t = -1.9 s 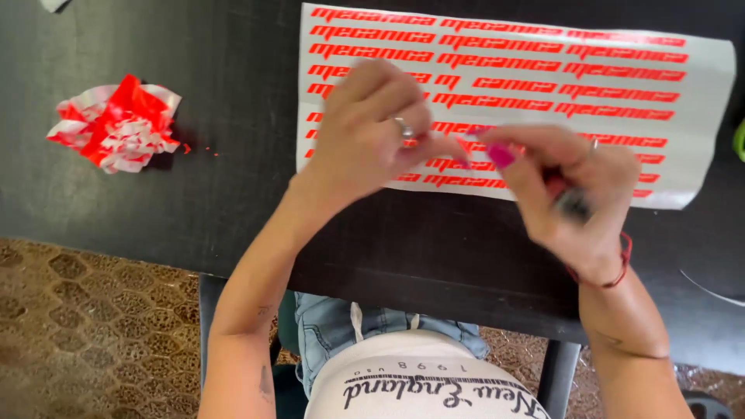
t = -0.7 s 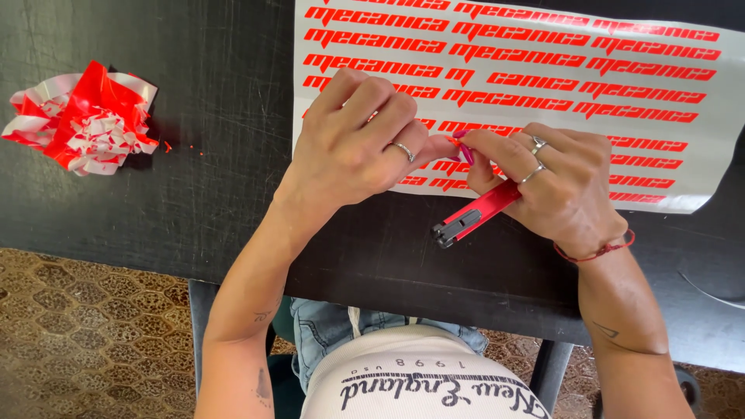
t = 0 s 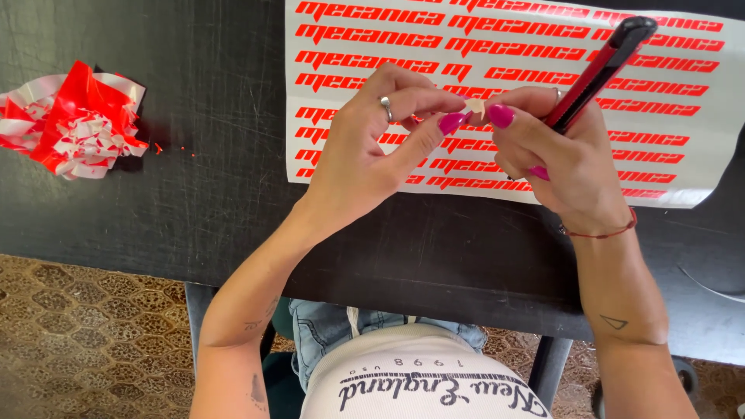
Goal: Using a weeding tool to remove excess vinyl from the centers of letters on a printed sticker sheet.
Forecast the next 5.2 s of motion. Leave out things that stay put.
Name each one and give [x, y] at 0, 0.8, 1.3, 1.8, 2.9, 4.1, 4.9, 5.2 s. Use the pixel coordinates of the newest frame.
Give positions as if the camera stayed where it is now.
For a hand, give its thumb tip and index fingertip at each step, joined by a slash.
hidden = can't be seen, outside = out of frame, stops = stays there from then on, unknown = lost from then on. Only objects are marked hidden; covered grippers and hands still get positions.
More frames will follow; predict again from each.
red and black utility knife: [591, 81] [558, 107] [553, 124] [559, 114] [487, 202] [486, 206] [495, 202] [485, 208]
small red vinyl letter piece: [475, 106] [450, 111] [462, 118] [463, 125] stops
left hand: [451, 122]/[465, 106] [428, 115]/[437, 100] [445, 126]/[453, 116] [441, 128]/[453, 117] [440, 136]/[447, 126] [443, 141]/[450, 131] [453, 140]/[456, 122] [445, 139]/[456, 124]
right hand: [497, 112]/[484, 122] [479, 116]/[459, 109] [475, 123]/[463, 122] [491, 135]/[473, 133] [477, 129]/[468, 125] [493, 132]/[468, 126] [499, 130]/[477, 122] [497, 133]/[472, 121]

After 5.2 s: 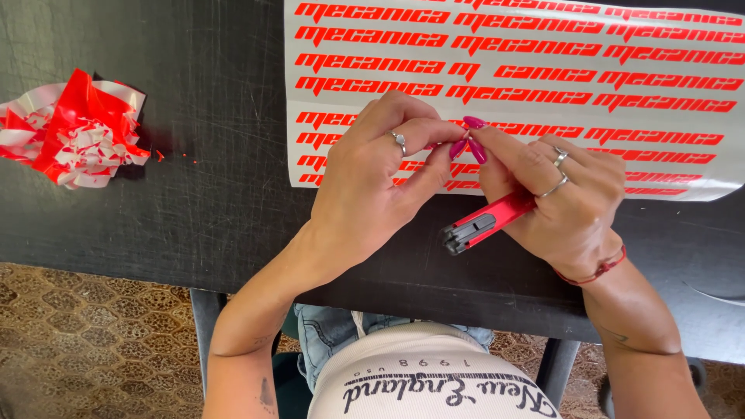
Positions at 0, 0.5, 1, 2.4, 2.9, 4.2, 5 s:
red and black utility knife: [494, 218] [493, 223] [480, 220] [621, 159] [605, 154] [674, 138] [557, 187]
small red vinyl letter piece: [468, 134] [468, 136] [465, 142] [487, 148] [479, 151] [448, 125] [429, 117]
left hand: [451, 148]/[463, 131] [449, 147]/[460, 134] [448, 152]/[457, 140] [466, 163]/[478, 140] [450, 156]/[458, 83] [433, 134]/[394, 65] [409, 133]/[373, 81]
right hand: [506, 138]/[480, 126] [503, 140]/[478, 129] [492, 144]/[470, 139] [500, 154]/[496, 156] [504, 156]/[494, 156] [602, 114]/[551, 101] [507, 156]/[525, 150]

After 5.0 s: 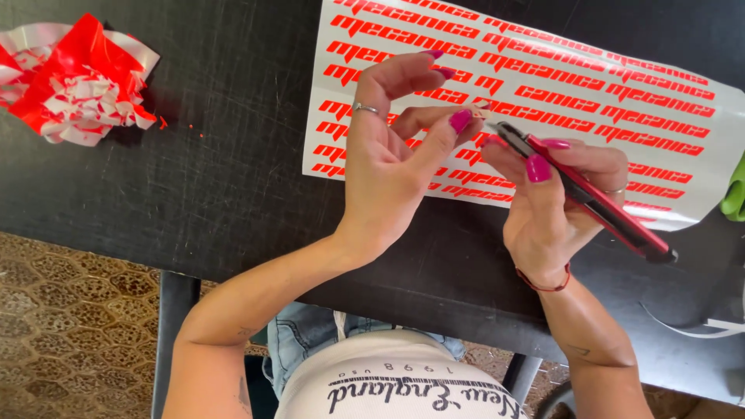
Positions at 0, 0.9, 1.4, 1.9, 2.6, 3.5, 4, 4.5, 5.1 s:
red and black utility knife: [582, 192] [580, 192] [608, 197] [633, 141] [620, 133] [623, 137] [484, 244] [646, 179] [623, 158]
small red vinyl letter piece: [480, 111] [486, 117] [485, 118] [490, 139] [492, 146] [496, 149] [459, 83] [481, 82] [486, 115]
left hand: [456, 123]/[431, 68] [458, 131]/[444, 79] [464, 127]/[443, 82] [474, 141]/[466, 80] [476, 147]/[472, 82] [477, 147]/[469, 83] [457, 108]/[448, 66] [467, 103]/[477, 68] [460, 128]/[434, 56]
right hand: [537, 159]/[555, 156] [535, 155]/[554, 153] [566, 160]/[573, 158] [581, 139]/[598, 127] [577, 125]/[585, 123] [581, 133]/[584, 133] [450, 210]/[470, 235] [589, 162]/[620, 157] [567, 148]/[585, 140]

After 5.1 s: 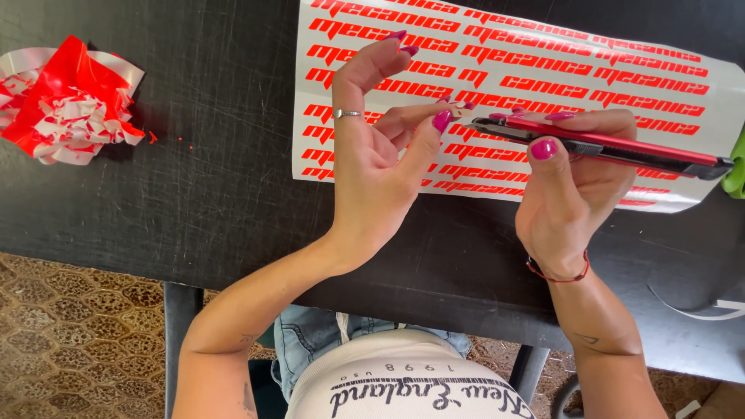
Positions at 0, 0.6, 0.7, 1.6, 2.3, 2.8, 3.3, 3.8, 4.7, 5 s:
red and black utility knife: [601, 145] [645, 104] [679, 84] [628, 54] [620, 53] [612, 59] [611, 57] [610, 56] [619, 56] [620, 56]
small red vinyl letter piece: [458, 111] [512, 99] [562, 58] [508, 80] [504, 71] [491, 83] [491, 80] [491, 79] [495, 78] hidden
left hand: [434, 126]/[400, 55] [418, 116]/[382, 38] [390, 90]/[354, 17] [440, 104]/[431, 12] [440, 105]/[429, 17] [440, 104]/[428, 20] [439, 102]/[430, 23] [436, 103]/[427, 24] [466, 106]/[506, 26] [470, 114]/[541, 71]
right hand: [543, 138]/[562, 129] [611, 100]/[621, 92] [667, 80]/[673, 78] [601, 45]/[591, 55] [601, 40]/[590, 72] [582, 46]/[575, 70] [581, 45]/[575, 55] [580, 43]/[566, 54] [587, 37]/[568, 57] [587, 37]/[557, 61]

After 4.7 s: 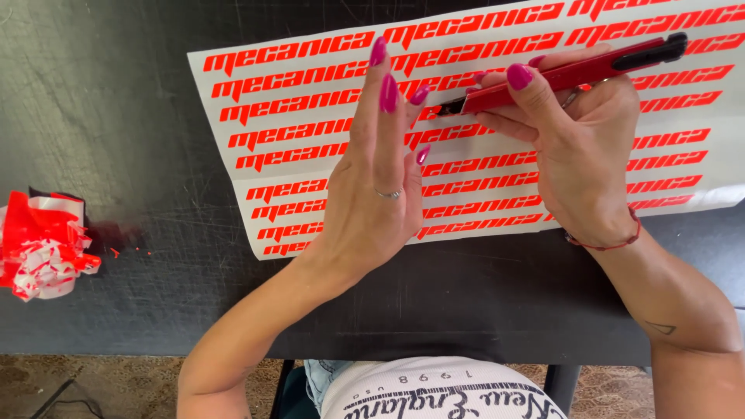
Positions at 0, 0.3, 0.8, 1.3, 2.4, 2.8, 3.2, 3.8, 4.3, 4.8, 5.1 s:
red and black utility knife: [562, 76] [564, 76] [594, 67] [595, 70] [495, 124] [509, 135] [527, 128] [516, 137] [536, 130] [540, 129] [543, 129]
left hand: [407, 148]/[399, 88] [415, 154]/[454, 131] [439, 158]/[434, 118] [444, 166]/[420, 111] [400, 195]/[348, 159] [399, 190]/[322, 161] [398, 190]/[319, 158] [407, 182]/[385, 134] [410, 164]/[429, 125] [405, 170]/[420, 132] [402, 172]/[424, 128]
right hand: [512, 64]/[503, 81] [511, 66]/[491, 89] [554, 49]/[562, 124] [560, 51]/[524, 82] [523, 105]/[506, 115] [523, 121]/[526, 106] [528, 112]/[524, 97] [531, 122]/[511, 107] [541, 113]/[534, 97] [543, 114]/[529, 98] [547, 112]/[514, 113]

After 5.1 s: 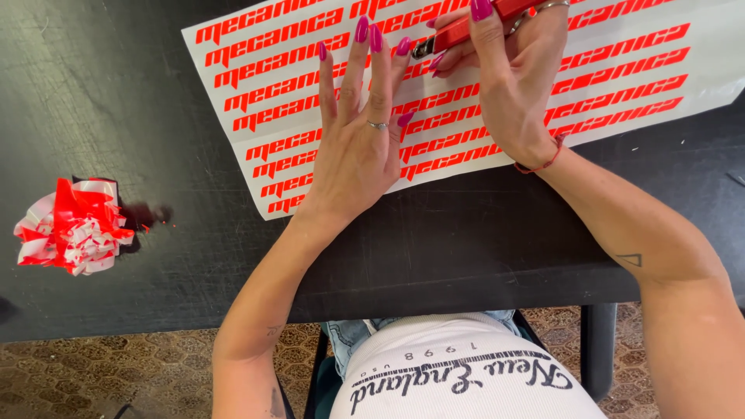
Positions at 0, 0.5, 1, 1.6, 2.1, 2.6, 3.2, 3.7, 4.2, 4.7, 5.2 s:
left hand: [383, 114]/[383, 49] [381, 119]/[384, 52] [390, 114]/[340, 35] [382, 116]/[345, 49] [390, 119]/[394, 59] [369, 134]/[370, 93] [366, 138]/[392, 123] [372, 132]/[394, 121] [369, 135]/[395, 121] [403, 123]/[398, 68] [397, 95]/[381, 104]
right hand: outside/[459, 17] outside/[470, 3] outside/[465, 9] outside [505, 4]/[498, 4] [488, 35]/[484, 25] [426, 31]/[443, 36] [425, 29]/[441, 35] [429, 30]/[451, 30] [438, 25]/[440, 36] outside/[500, 1]

